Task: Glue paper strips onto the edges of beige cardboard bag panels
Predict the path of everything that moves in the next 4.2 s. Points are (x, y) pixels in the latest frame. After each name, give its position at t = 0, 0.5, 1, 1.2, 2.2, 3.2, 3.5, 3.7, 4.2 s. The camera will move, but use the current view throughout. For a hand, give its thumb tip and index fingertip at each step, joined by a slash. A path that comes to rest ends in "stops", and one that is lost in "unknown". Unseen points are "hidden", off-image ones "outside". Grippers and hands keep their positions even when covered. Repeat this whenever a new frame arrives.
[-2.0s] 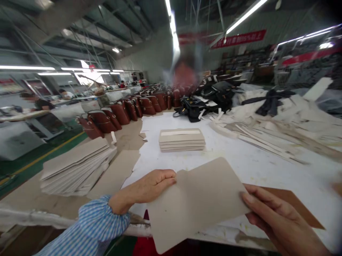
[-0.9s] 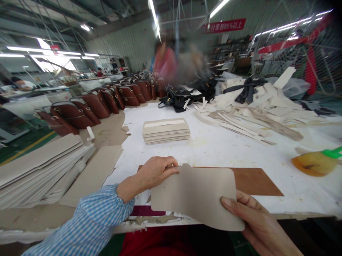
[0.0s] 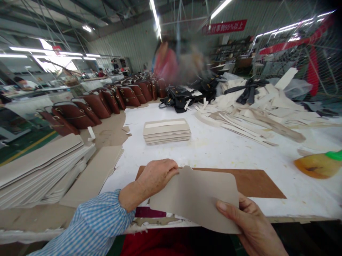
beige cardboard panel: (195, 197) (170, 189) (168, 197) (170, 196) (175, 196) (156, 172) (178, 181) (199, 189) (203, 192)
left hand: (176, 170)/(176, 172) (210, 235)/(204, 213) (181, 217)/(185, 218) (184, 221)/(189, 220) (184, 225)/(193, 215) (175, 174)/(175, 164) unknown
right hand: (216, 199)/(208, 191) (196, 225)/(189, 212) (195, 213)/(188, 210) (191, 214)/(183, 211) (192, 213)/(190, 225) unknown

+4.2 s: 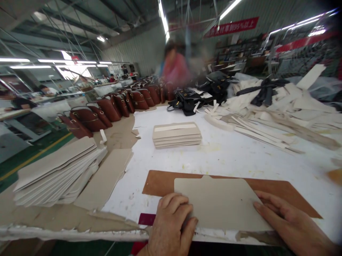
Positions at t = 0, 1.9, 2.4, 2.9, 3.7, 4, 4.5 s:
beige cardboard panel: (218, 203) (211, 199) stops
glue bottle with green nozzle: (336, 177) outside outside outside (319, 227) (312, 224) (306, 222)
right hand: (251, 199)/(247, 194) outside outside outside/(325, 195) (304, 226)/(306, 209) (297, 222)/(299, 206) (290, 218)/(296, 215)

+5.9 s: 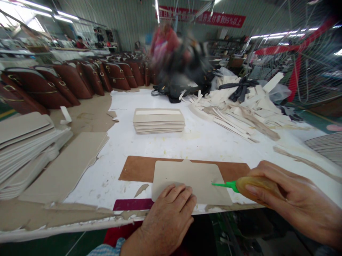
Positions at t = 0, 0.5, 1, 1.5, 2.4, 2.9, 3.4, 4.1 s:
glue bottle with green nozzle: (256, 188) (250, 182) (258, 187) (234, 184) (189, 178) (198, 181) (192, 178) (196, 179)
left hand: (197, 218)/(197, 200) (196, 218)/(197, 200) (197, 219)/(198, 200) (151, 194)/(157, 188) (159, 197)/(161, 192) stops
right hand: (242, 186)/(248, 188) (238, 180)/(244, 182) (244, 184)/(252, 185) unknown

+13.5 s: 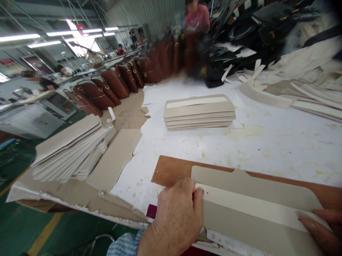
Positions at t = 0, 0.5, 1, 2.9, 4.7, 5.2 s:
beige cardboard panel: (251, 208) (251, 208) (251, 208) (209, 105) (195, 105) (195, 105)
cream paper strip: (251, 207) (252, 207) (250, 204) (207, 101) (194, 102) (194, 102)
left hand: (194, 189)/(193, 200) (199, 194)/(206, 194) outside/(234, 198) (162, 120)/(161, 115) (123, 170)/(122, 165) (84, 172)/(110, 162)

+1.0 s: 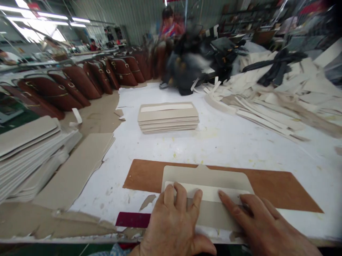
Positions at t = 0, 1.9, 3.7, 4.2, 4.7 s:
beige cardboard panel: (207, 196) (174, 112) (163, 112) stops
cream paper strip: (208, 193) (173, 109) (162, 109) stops
beige cardboard panel: (77, 169) (77, 169) (79, 166) (77, 172) (173, 238)
left hand: outside/(199, 191) (133, 124)/(132, 119) (89, 181)/(88, 176) (26, 189)/(68, 173) (139, 222)/(148, 206)
right hand: (252, 223)/(220, 195) (209, 105)/(211, 105) unknown

